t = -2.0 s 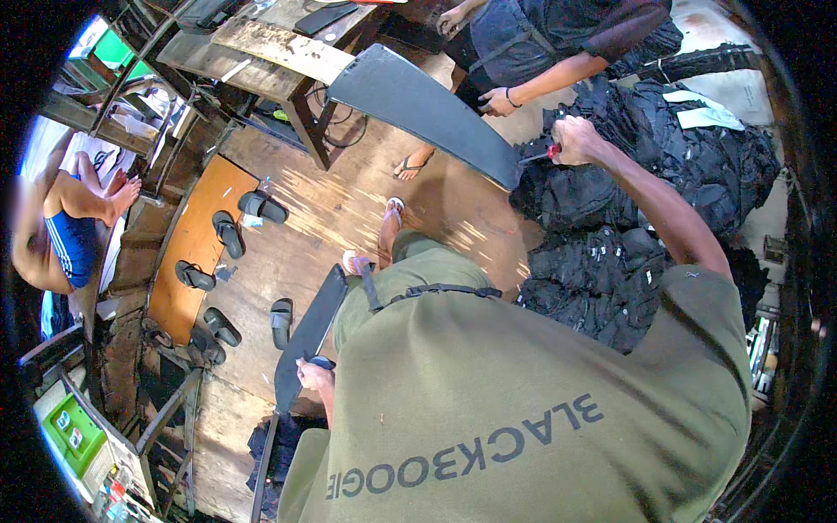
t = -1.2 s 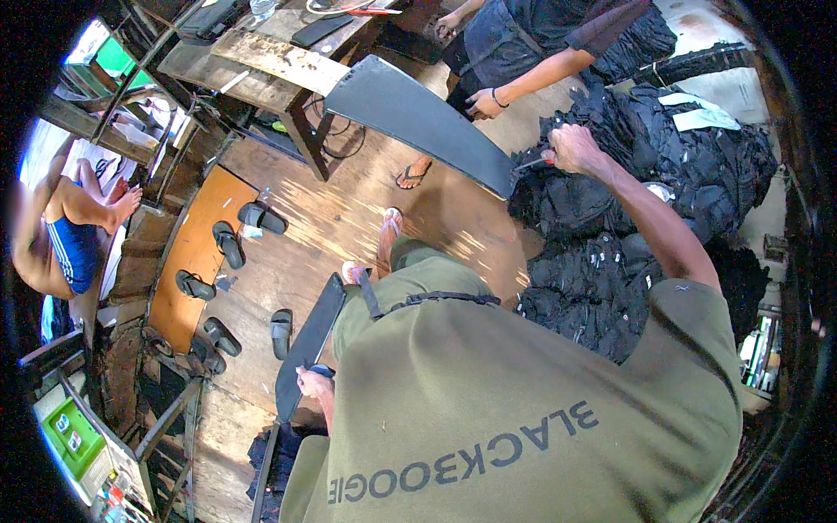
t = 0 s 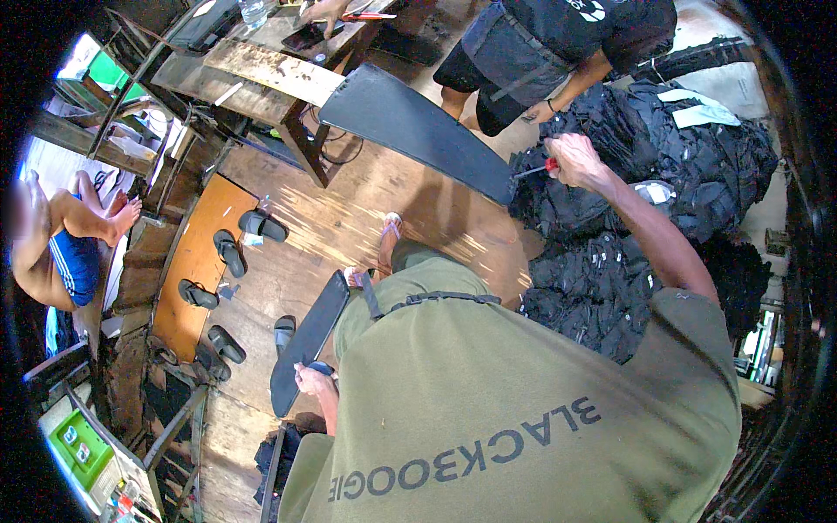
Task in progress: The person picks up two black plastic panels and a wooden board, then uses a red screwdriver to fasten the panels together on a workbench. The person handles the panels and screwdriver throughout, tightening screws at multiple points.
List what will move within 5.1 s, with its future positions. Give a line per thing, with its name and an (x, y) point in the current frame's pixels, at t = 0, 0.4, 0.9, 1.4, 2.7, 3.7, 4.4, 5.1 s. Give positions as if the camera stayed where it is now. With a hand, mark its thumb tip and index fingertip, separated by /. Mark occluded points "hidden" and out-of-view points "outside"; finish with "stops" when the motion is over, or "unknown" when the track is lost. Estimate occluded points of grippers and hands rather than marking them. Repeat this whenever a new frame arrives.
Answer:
black tapered plastic panel: (416, 129) (416, 129) (416, 129) (416, 129) (417, 131) (414, 128) (389, 87) (453, 153)
black rounded plastic panel: (309, 340) (309, 340) (308, 338) (300, 339) (289, 327) (289, 319) (291, 310) (275, 280)
red-handled screwdriver: (551, 165) (550, 167) (550, 169) (563, 172) (517, 179) (489, 149) (487, 94) (507, 152)
small dark gray pad: (322, 369) (322, 367) (321, 366) (315, 368) (305, 361) (304, 353) (312, 344) (280, 322)
left hand: (297, 363)/(300, 367) (298, 362)/(298, 368) (296, 359)/(299, 364) (289, 362)/(292, 367) (275, 354)/(279, 356) (274, 344)/(279, 346) (279, 335)/(283, 340) (251, 300)/(256, 304)
right hand: (552, 171)/(558, 156) (555, 171)/(557, 156) (564, 170)/(551, 150) (557, 175)/(567, 173) (509, 180)/(516, 173) (478, 154)/(480, 156) (469, 100)/(466, 103) (497, 149)/(504, 154)

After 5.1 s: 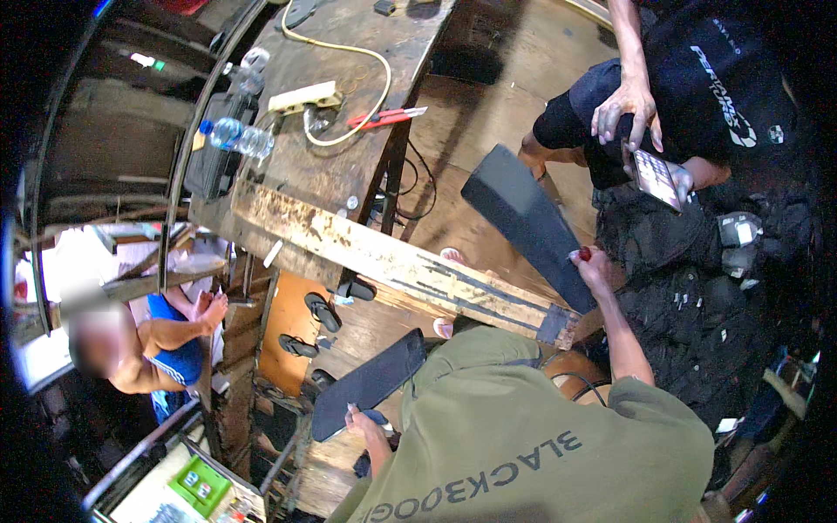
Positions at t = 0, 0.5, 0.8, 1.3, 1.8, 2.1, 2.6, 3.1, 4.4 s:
black tapered plastic panel: (530, 222) (464, 145) (447, 135) (447, 135) (447, 135) (447, 135) (447, 135) (447, 135) hidden
black rounded plastic panel: (369, 383) (361, 398) (360, 399) (299, 358) (445, 291) (469, 273) (473, 293) (463, 288) (443, 292)
red-handled screwdriver: (583, 255) (488, 131) (490, 117) (521, 251) (582, 323) (596, 314) (589, 336) (596, 339) (407, 243)
small dark gray pad: (377, 418) (370, 440) (373, 442) (325, 415) (448, 357) (440, 361) (371, 308) (364, 316) (348, 298)
left hand: (350, 404)/(355, 404) (341, 420)/(347, 423) (340, 426)/(347, 427) (283, 398)/(286, 392) (438, 321)/(442, 319) (438, 330)/(435, 324) (360, 274)/(357, 266) (342, 284)/(341, 278) (347, 252)/(354, 248)
right hand: (573, 255)/(581, 254) (486, 130)/(489, 135) (485, 120)/(493, 121) (501, 264)/(493, 258) (563, 326)/(561, 321) (583, 314)/(583, 308) (572, 331)/(568, 327) (580, 329)/(582, 322) (388, 252)/(394, 245)

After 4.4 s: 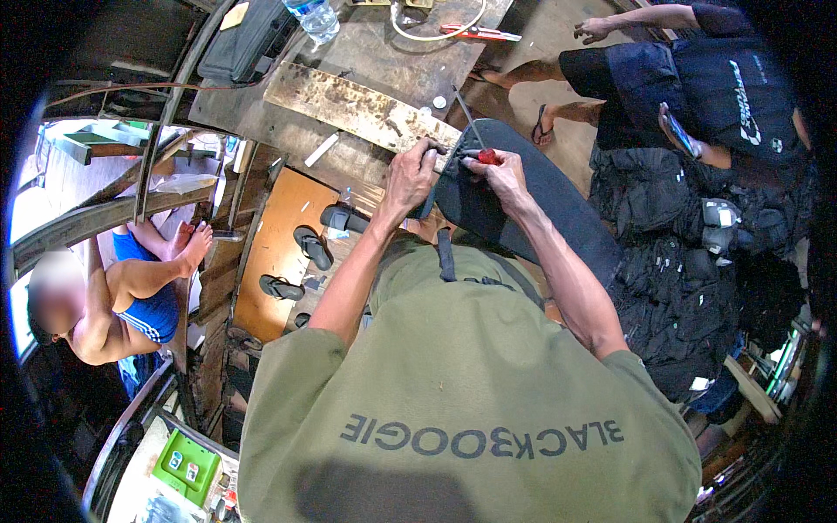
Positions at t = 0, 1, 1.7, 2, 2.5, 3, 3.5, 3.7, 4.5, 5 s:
red-handled screwdriver: (487, 156) (484, 149) (526, 189) (525, 188) (507, 168) (503, 158) (504, 161) (497, 164) stops
small dark gray pad: (424, 205) (395, 183) stops
left hand: (434, 152)/(437, 150) (460, 164)/(460, 149) (467, 164)/(460, 154) (466, 164)/(460, 153) (468, 163)/(462, 153) (469, 162)/(463, 153) (467, 162)/(462, 152) (470, 164)/(463, 153) (461, 160)/(457, 152) (460, 159)/(458, 151)
right hand: (466, 162)/(469, 157) (467, 161)/(474, 157) (534, 200)/(527, 180) (535, 200)/(526, 179) (513, 176)/(512, 159) (524, 171)/(511, 149) (518, 166)/(516, 146) (502, 169)/(500, 146) (502, 161)/(499, 142) (499, 157)/(485, 132)

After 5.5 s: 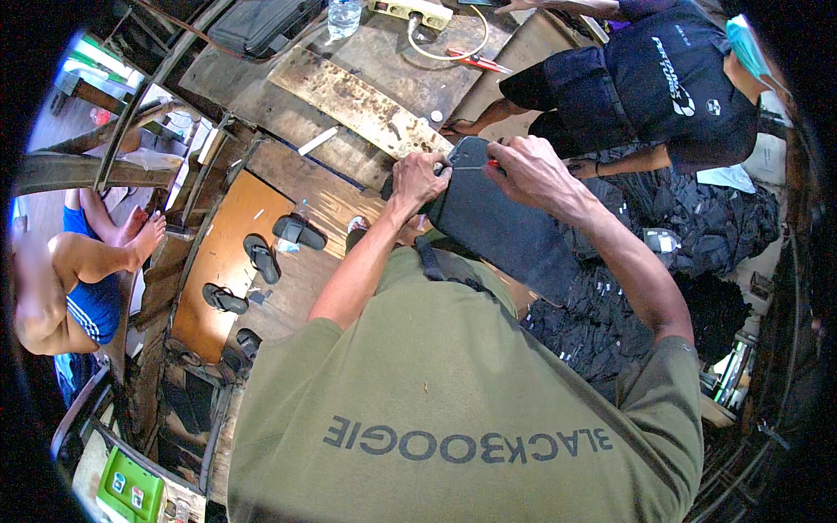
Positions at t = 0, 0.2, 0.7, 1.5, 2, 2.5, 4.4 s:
black rounded plastic panel: (504, 222) (503, 223) (504, 222) (495, 218) (465, 205) (465, 205) (488, 223)
red-handled screwdriver: (490, 166) (492, 172) (488, 171) (505, 179) (557, 255) (564, 297) (578, 276)
small dark gray pad: (387, 188) (388, 188) (388, 187) (419, 205) (512, 280) (548, 318) (534, 295)
left hand: (451, 169)/(448, 162) (452, 170)/(447, 163) (452, 171)/(447, 164) (435, 156)/(439, 148) (542, 228)/(539, 237) (569, 270)/(558, 276) (567, 287)/(563, 272)
right hand: (505, 177)/(500, 152) (493, 173)/(492, 154) (502, 184)/(494, 168) (507, 177)/(505, 178) (543, 257)/(545, 250) (560, 299)/(561, 293) (570, 278)/(566, 274)

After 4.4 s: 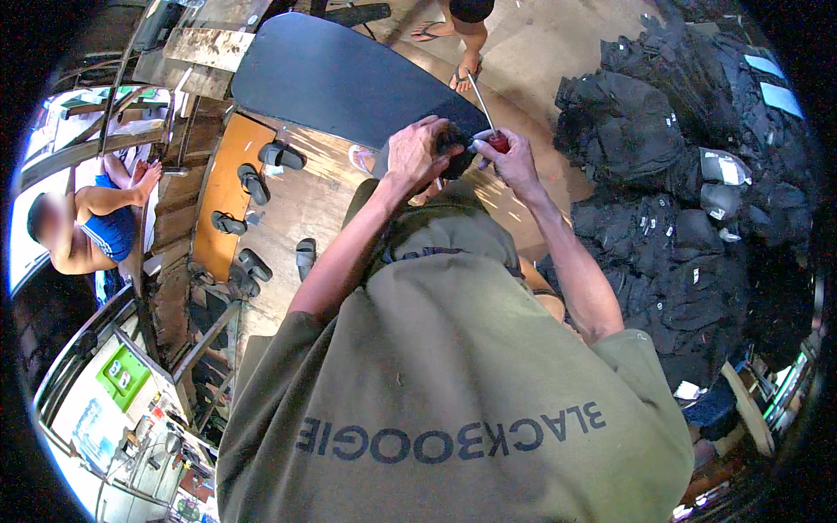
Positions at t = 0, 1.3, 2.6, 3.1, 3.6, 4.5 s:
red-handled screwdriver: (498, 141) (503, 127) (539, 158) (525, 143) (517, 129) (512, 142)
small dark gray pad: (382, 161) (392, 154) (394, 154) (394, 152) (398, 150) (414, 147)
left hand: (457, 150)/(448, 128) (467, 133)/(464, 126) (471, 135)/(466, 127) (472, 135)/(467, 129) stops
right hand: (476, 143)/(477, 138) (477, 130)/(484, 124) (548, 169)/(538, 152) (543, 160)/(527, 139) (548, 136)/(519, 108) (529, 148)/(512, 107)

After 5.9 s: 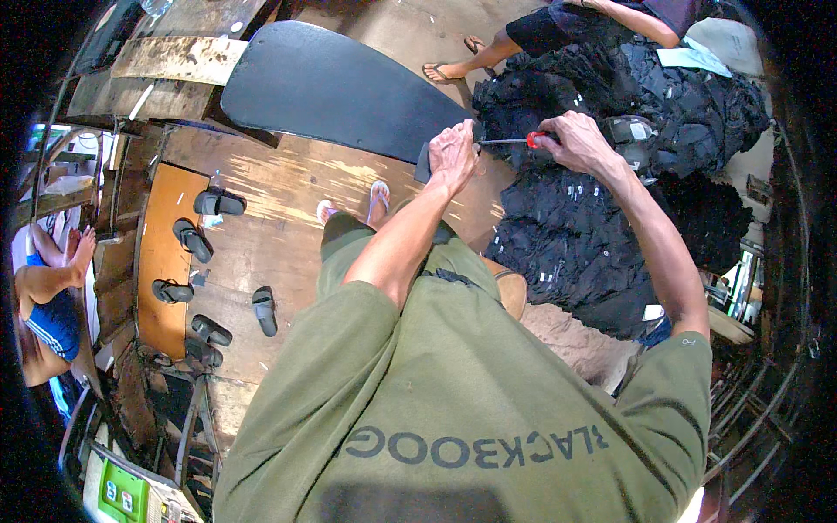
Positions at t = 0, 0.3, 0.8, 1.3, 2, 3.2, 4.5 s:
red-handled screwdriver: (534, 140) (534, 138) (532, 135) (530, 141) (529, 139) (531, 146) (559, 123)
right hand: (538, 139)/(541, 125) (535, 137)/(537, 120) (535, 139)/(543, 133) (534, 141)/(540, 131) (532, 141)/(537, 122) (528, 141)/(535, 139) (560, 120)/(555, 116)

